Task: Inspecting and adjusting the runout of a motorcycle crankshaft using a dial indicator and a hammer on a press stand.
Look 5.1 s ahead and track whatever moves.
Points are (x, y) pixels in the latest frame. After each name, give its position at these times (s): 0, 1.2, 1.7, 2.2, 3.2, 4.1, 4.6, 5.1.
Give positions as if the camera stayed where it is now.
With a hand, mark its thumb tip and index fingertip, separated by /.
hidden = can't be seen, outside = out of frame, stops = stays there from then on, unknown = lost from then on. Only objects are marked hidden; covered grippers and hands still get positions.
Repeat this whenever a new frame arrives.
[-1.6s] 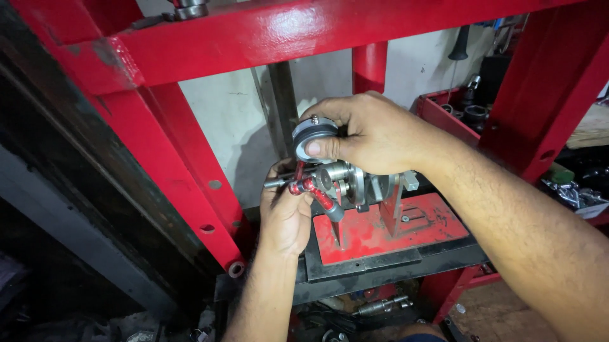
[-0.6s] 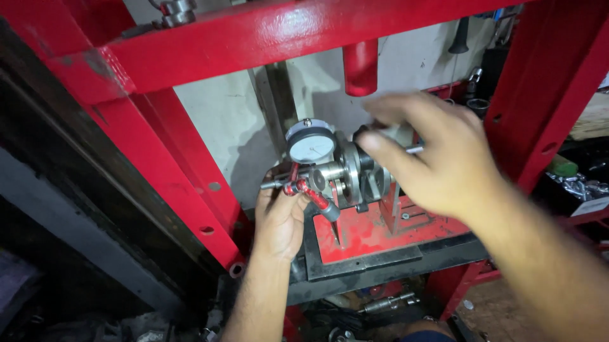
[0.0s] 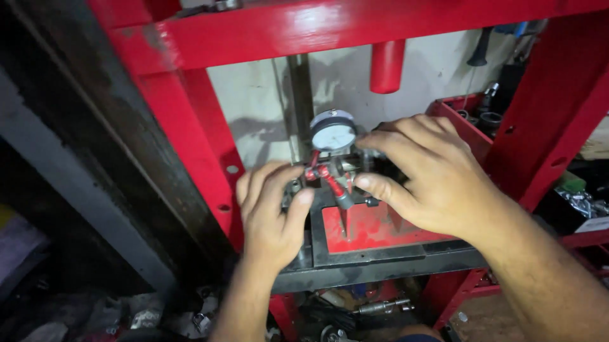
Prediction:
dial indicator on red arm: (333, 132) (333, 132) (337, 124) (342, 123) (332, 130) (309, 141) (300, 141) (304, 139)
steel motorcycle crankshaft: (371, 166) (383, 163) (377, 158) (377, 156) hidden hidden (305, 169) (305, 169)
left hand: (308, 193)/(299, 169) (346, 206)/(316, 158) (355, 198)/(336, 179) (359, 197)/(341, 173) (308, 179)/(318, 183) (303, 193)/(319, 193) (285, 221)/(282, 190) (302, 220)/(294, 188)
right hand: (359, 183)/(364, 144) (350, 220)/(395, 137) (354, 200)/(388, 130) (357, 190)/(391, 129) (328, 153)/(351, 142) (333, 148)/(343, 153) (331, 155)/(336, 127) (322, 157)/(328, 127)

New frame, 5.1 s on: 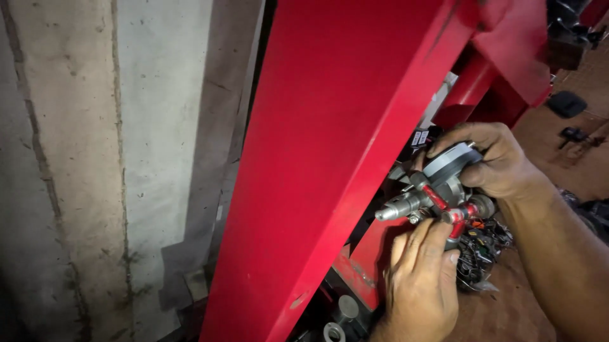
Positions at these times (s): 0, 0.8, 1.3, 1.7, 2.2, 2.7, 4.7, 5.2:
dial indicator on red arm: (451, 164) (461, 150) stops
steel motorcycle crankshaft: (419, 199) (459, 183) (449, 181) (450, 181) (469, 182) (470, 184) hidden (513, 187)
left hand: (456, 259)/(449, 221) (478, 227)/(459, 198) (415, 176)/(409, 179) (416, 194)/(406, 195) (446, 190)/(431, 186) (439, 187)/(422, 172) unknown
right hand: (469, 183)/(439, 152) (471, 179)/(454, 141) (466, 226)/(442, 144) (446, 211)/(477, 150) (451, 222)/(462, 146) (503, 168)/(473, 126) outside (433, 331)/(412, 319)

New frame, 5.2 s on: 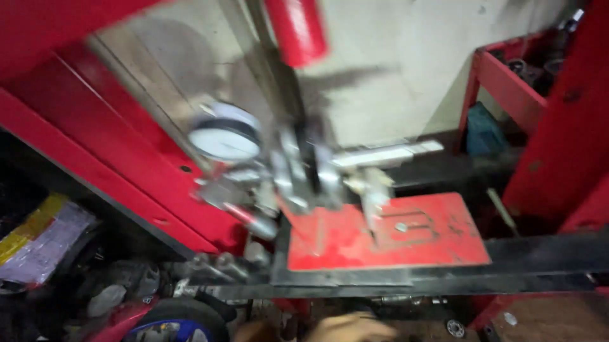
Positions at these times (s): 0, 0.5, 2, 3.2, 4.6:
dial indicator on red arm: (226, 135) (226, 135) (226, 135) (276, 185) (264, 183)
black-handled slip-joint pliers: (456, 323) (354, 308) (270, 282) (283, 295) hidden
left hand: (367, 341)/(380, 335) (297, 302)/(305, 293) (258, 265)/(263, 246) (273, 209)/(291, 216) (265, 205)/(277, 208)
right hand: (460, 309)/(461, 292) outside/(350, 332) outside/(306, 299) outside/(310, 285) (451, 200)/(471, 172)

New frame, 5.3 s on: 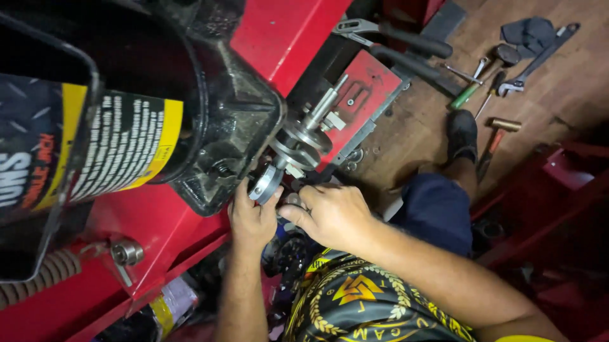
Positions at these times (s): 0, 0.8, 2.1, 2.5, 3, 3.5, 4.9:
dial indicator on red arm: (265, 184) (270, 178) (273, 158) (273, 156) (268, 160) (267, 163) (268, 166)
left hand: (285, 188)/(259, 177) (282, 187)/(262, 168) (286, 169)/(272, 148) (283, 170)/(265, 147) (281, 172)/(262, 151) (278, 175)/(261, 157) (276, 176)/(263, 158)
right hand: (283, 212)/(310, 209) (283, 194)/(308, 194) (301, 195)/(299, 182) (311, 186)/(307, 171) (307, 185)/(300, 168) (305, 183)/(297, 170) (294, 186)/(316, 182)

